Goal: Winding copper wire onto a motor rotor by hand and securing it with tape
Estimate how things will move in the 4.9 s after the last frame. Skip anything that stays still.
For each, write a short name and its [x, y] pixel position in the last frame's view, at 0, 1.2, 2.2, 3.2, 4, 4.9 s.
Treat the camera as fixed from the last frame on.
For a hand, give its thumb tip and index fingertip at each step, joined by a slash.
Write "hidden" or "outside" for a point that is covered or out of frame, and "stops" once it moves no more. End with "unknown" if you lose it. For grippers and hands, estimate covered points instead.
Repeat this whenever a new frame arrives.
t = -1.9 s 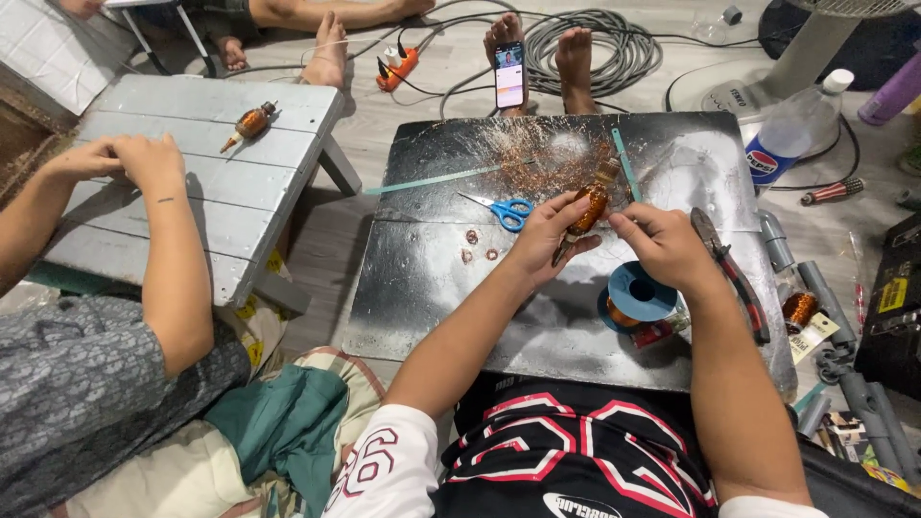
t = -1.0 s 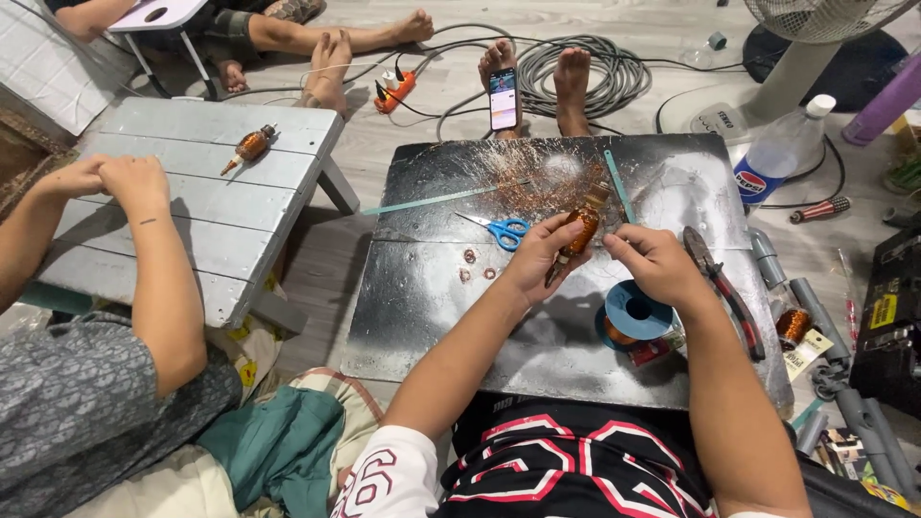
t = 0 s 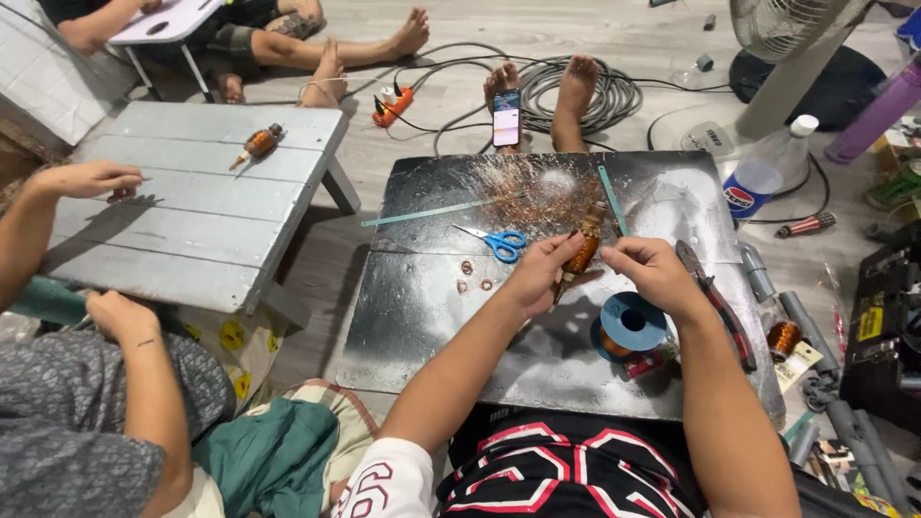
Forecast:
left hand: [581, 234]/[591, 236] [579, 221]/[586, 239] [597, 240]/[592, 248] [598, 247]/[596, 248] [590, 239]/[595, 251] [588, 239]/[592, 248]
right hand: [604, 251]/[613, 277] [604, 255]/[617, 287] [604, 259]/[611, 286] [602, 266]/[606, 290] [599, 275]/[600, 290] [595, 276]/[598, 289]

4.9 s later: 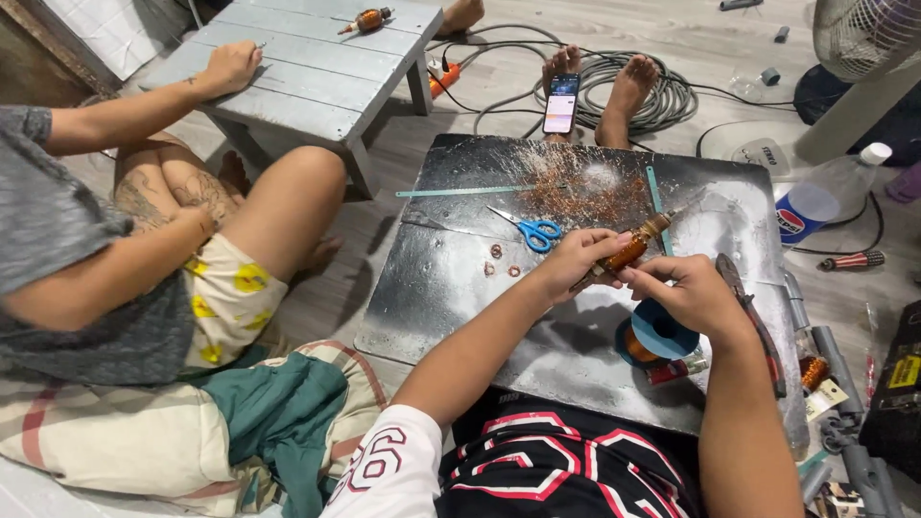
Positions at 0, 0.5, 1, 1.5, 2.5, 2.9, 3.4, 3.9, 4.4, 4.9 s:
copper-wound motor rotor: [626, 250] [621, 252] [623, 253] [610, 235] [581, 213] [575, 211] [592, 225] [604, 231] [616, 245] [620, 245]
blue spool of copper wire: [656, 335] [656, 335] [656, 335] [664, 322] [698, 352] stops
left hand: [627, 237]/[628, 248] [625, 230]/[629, 247] [623, 233]/[636, 252] [604, 211]/[627, 233] [572, 191]/[598, 207] [566, 187]/[586, 200] [581, 196]/[610, 219] [590, 202]/[610, 222] [626, 231]/[631, 231] [612, 214]/[629, 236]
right hand: [630, 276]/[631, 289] [626, 285]/[626, 293] [639, 366]/[635, 296] [649, 297]/[713, 304] [681, 282]/[703, 265] [629, 250]/[623, 275] [633, 242]/[654, 280] [641, 241]/[663, 280] stops

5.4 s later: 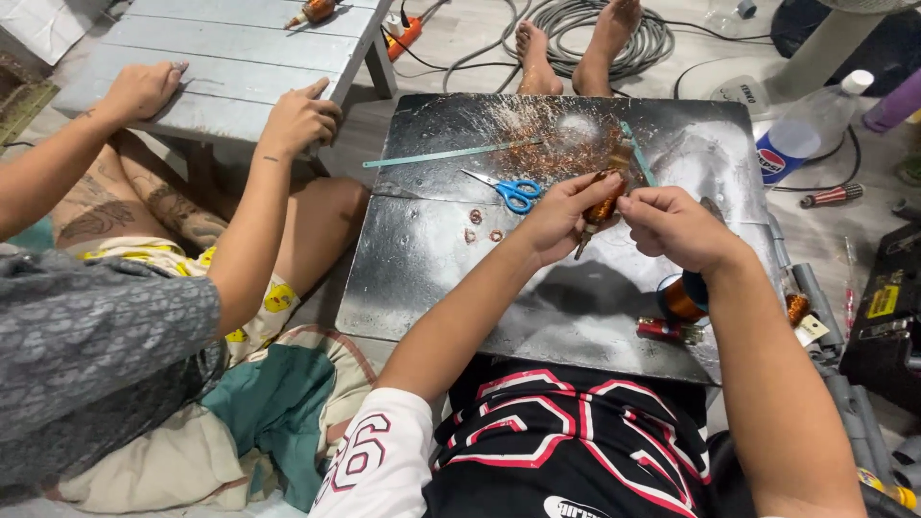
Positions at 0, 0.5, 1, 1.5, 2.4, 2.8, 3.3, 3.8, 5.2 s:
copper-wound motor rotor: [602, 201] [602, 204] [595, 213] [602, 214] [596, 215] [593, 215] [601, 220] [591, 215] [612, 227]
left hand: [616, 177]/[623, 177] [626, 201]/[606, 205] [606, 199]/[601, 199] [604, 189]/[610, 199] [598, 190]/[611, 195] [589, 193]/[606, 195] [593, 195]/[611, 201] [612, 202]/[611, 210] [606, 214]/[622, 214]
right hand: [622, 200]/[647, 230] [634, 223]/[620, 230] [626, 232]/[635, 250] [624, 231]/[632, 252] [629, 230]/[636, 256] [627, 228]/[638, 255] [632, 227]/[643, 252] [637, 242]/[649, 268] [633, 243]/[636, 261]

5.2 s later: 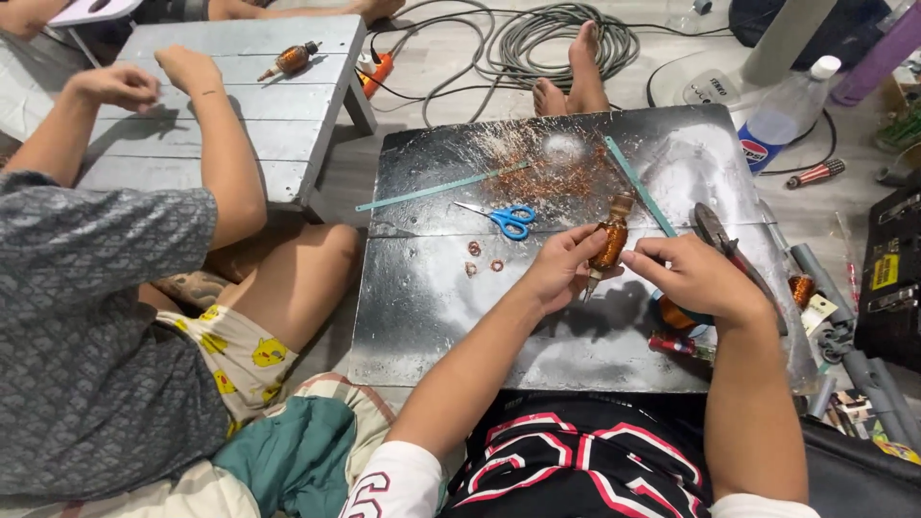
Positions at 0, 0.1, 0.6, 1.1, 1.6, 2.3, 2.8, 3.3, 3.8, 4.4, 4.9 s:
copper-wound motor rotor: [609, 246] [610, 245] [597, 240] [597, 229] [585, 232] [591, 232] [593, 238] [587, 239] [590, 234] [586, 240] [588, 245]
left hand: [601, 235]/[616, 232] [596, 231]/[607, 233] [602, 238]/[609, 233] [581, 213]/[595, 218] [575, 214]/[588, 221] [592, 227]/[595, 220] [602, 232]/[603, 229] [592, 229]/[598, 222] [578, 215]/[588, 223] [591, 224]/[595, 226] [575, 216]/[594, 228]
right hand: [632, 261]/[637, 277] [632, 261]/[641, 275] [627, 261]/[642, 274] [621, 232]/[651, 266] [606, 241]/[640, 274] [615, 252]/[633, 271] [612, 252]/[628, 268] [612, 246]/[630, 266] [610, 244]/[626, 266] [614, 262]/[616, 269] [619, 261]/[619, 265]

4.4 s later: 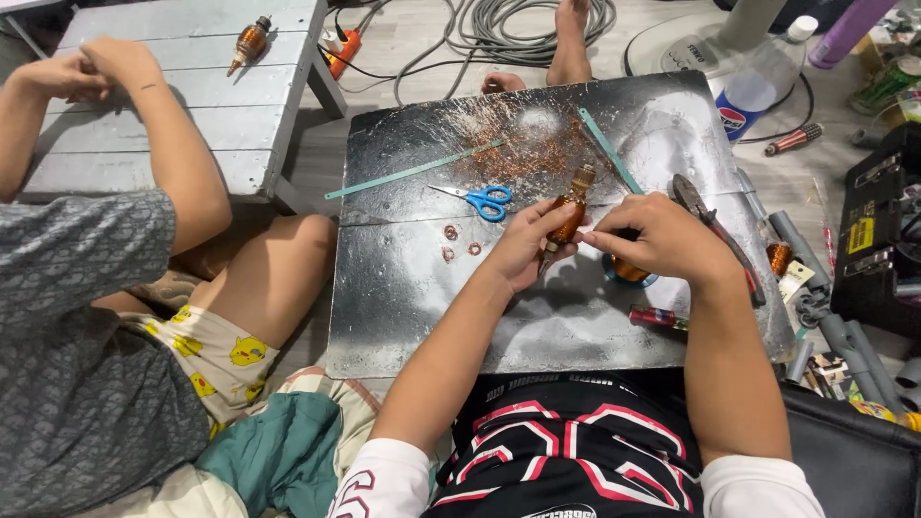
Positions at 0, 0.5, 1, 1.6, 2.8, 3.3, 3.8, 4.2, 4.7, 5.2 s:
copper-wound motor rotor: [566, 219] [569, 224] [567, 223] [555, 208] [557, 212] [561, 212] [540, 198] stops
left hand: [570, 202]/[575, 204] [554, 194]/[575, 206] [571, 211]/[574, 210] [544, 182]/[555, 195] [565, 203]/[557, 205] [550, 191]/[566, 194] [552, 196]/[553, 185] [549, 196]/[550, 183] [553, 201]/[554, 195] [537, 187]/[545, 189]
right hand: [593, 241]/[596, 248] [599, 240]/[600, 243] [614, 223]/[620, 233] [588, 241]/[579, 229] [588, 241]/[583, 244] [589, 225]/[592, 242] [646, 210]/[658, 231] [582, 235]/[572, 235] [595, 236]/[582, 232] [592, 229]/[581, 235]

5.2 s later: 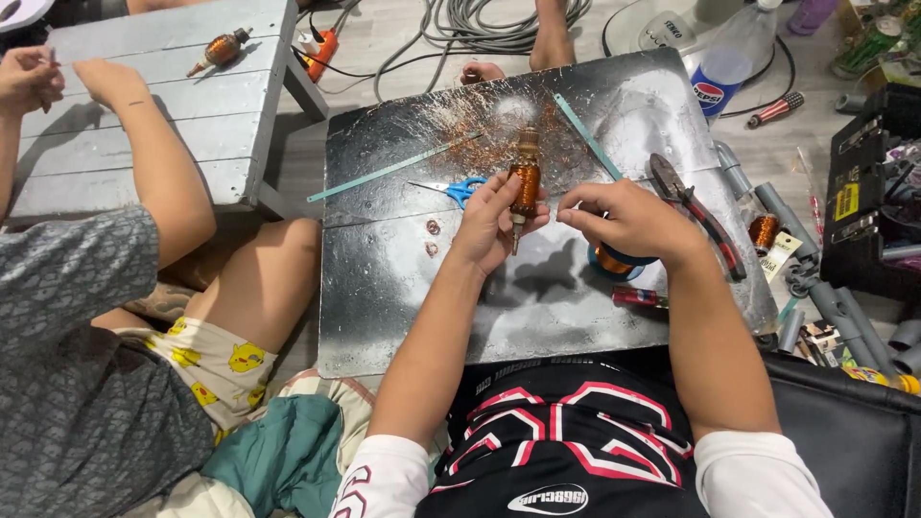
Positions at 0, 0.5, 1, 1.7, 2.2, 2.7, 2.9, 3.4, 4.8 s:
left hand: [514, 175]/[523, 176] [532, 185]/[538, 179] [528, 180]/[536, 186] [527, 188]/[533, 177] [509, 176]/[514, 167] [502, 171]/[528, 178] [519, 179]/[532, 176] [515, 176]/[528, 181] [551, 204]/[540, 196]
right hand: [569, 214]/[560, 220] [567, 217]/[558, 219] [564, 222]/[563, 216] [592, 207]/[598, 214] [545, 214]/[547, 228] [560, 210]/[564, 230] [560, 214]/[562, 231] [559, 219]/[558, 233] [555, 222]/[559, 237]

